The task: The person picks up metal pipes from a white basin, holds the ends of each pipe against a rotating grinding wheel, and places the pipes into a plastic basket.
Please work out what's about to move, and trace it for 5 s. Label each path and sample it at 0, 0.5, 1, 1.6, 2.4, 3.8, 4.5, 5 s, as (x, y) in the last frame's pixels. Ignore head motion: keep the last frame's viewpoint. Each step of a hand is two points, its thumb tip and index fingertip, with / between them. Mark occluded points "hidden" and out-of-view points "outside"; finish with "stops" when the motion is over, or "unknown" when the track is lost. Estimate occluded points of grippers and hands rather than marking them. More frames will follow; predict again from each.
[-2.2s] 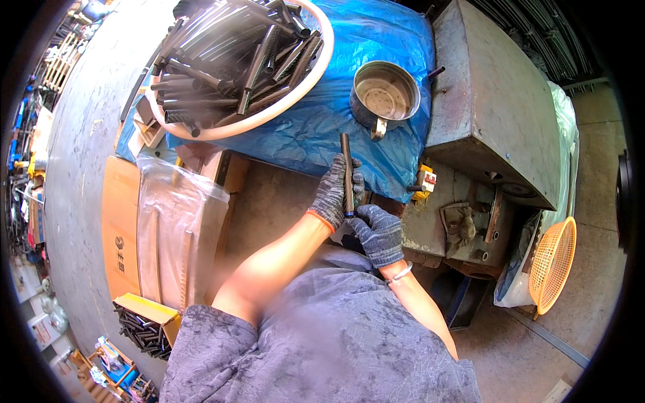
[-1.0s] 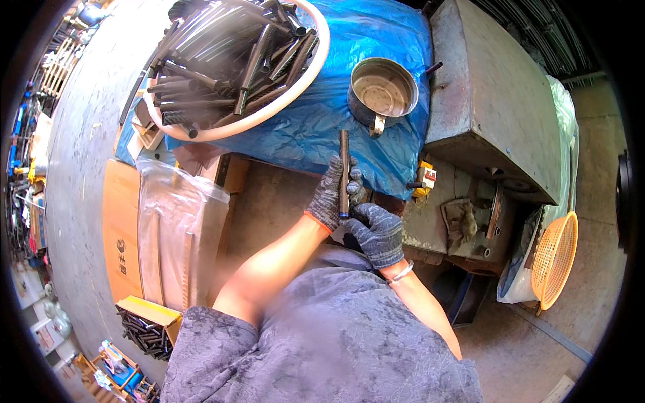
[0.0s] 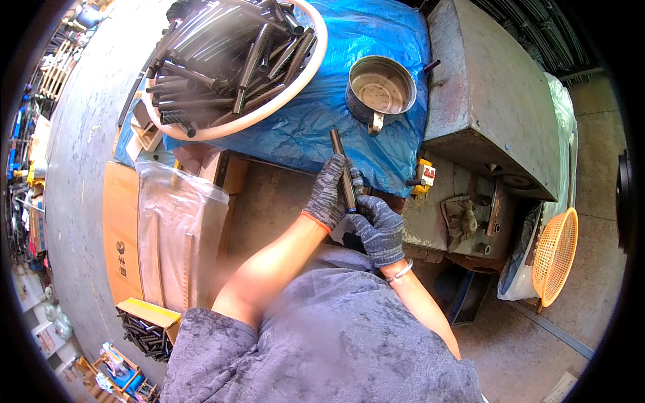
dark metal pipe: (344, 171) (342, 171) (340, 165) (338, 161) (312, 142) (475, 199) (544, 191) (546, 187)
left hand: (339, 156)/(347, 162) (342, 156)/(342, 162) (339, 150)/(339, 156) (333, 139)/(335, 145) (305, 128)/(313, 135) (485, 209)/(488, 184) (566, 185)/(563, 179) (570, 181)/(566, 175)
right hand: (352, 217)/(357, 204) (349, 215)/(357, 202) (349, 211)/(359, 202) (353, 214)/(364, 205) (328, 145)/(329, 134) (459, 226)/(466, 217) (509, 219)/(525, 207) (511, 214)/(527, 201)

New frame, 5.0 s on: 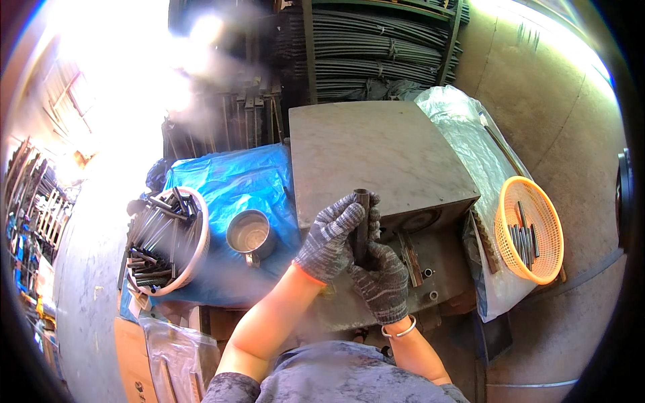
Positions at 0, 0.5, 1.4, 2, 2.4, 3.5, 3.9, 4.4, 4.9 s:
dark metal pipe: (361, 227) (384, 231) (412, 264) (405, 257) stops
left hand: (357, 207)/(371, 200) (385, 211)/(397, 206) (414, 254)/(407, 254) (406, 259)/(391, 255) (407, 263)/(396, 260) stops
right hand: (354, 269)/(366, 248) (374, 270)/(389, 254) (415, 299)/(417, 284) (415, 283)/(413, 270) (417, 281)/(413, 269) (413, 279)/(414, 267) stops

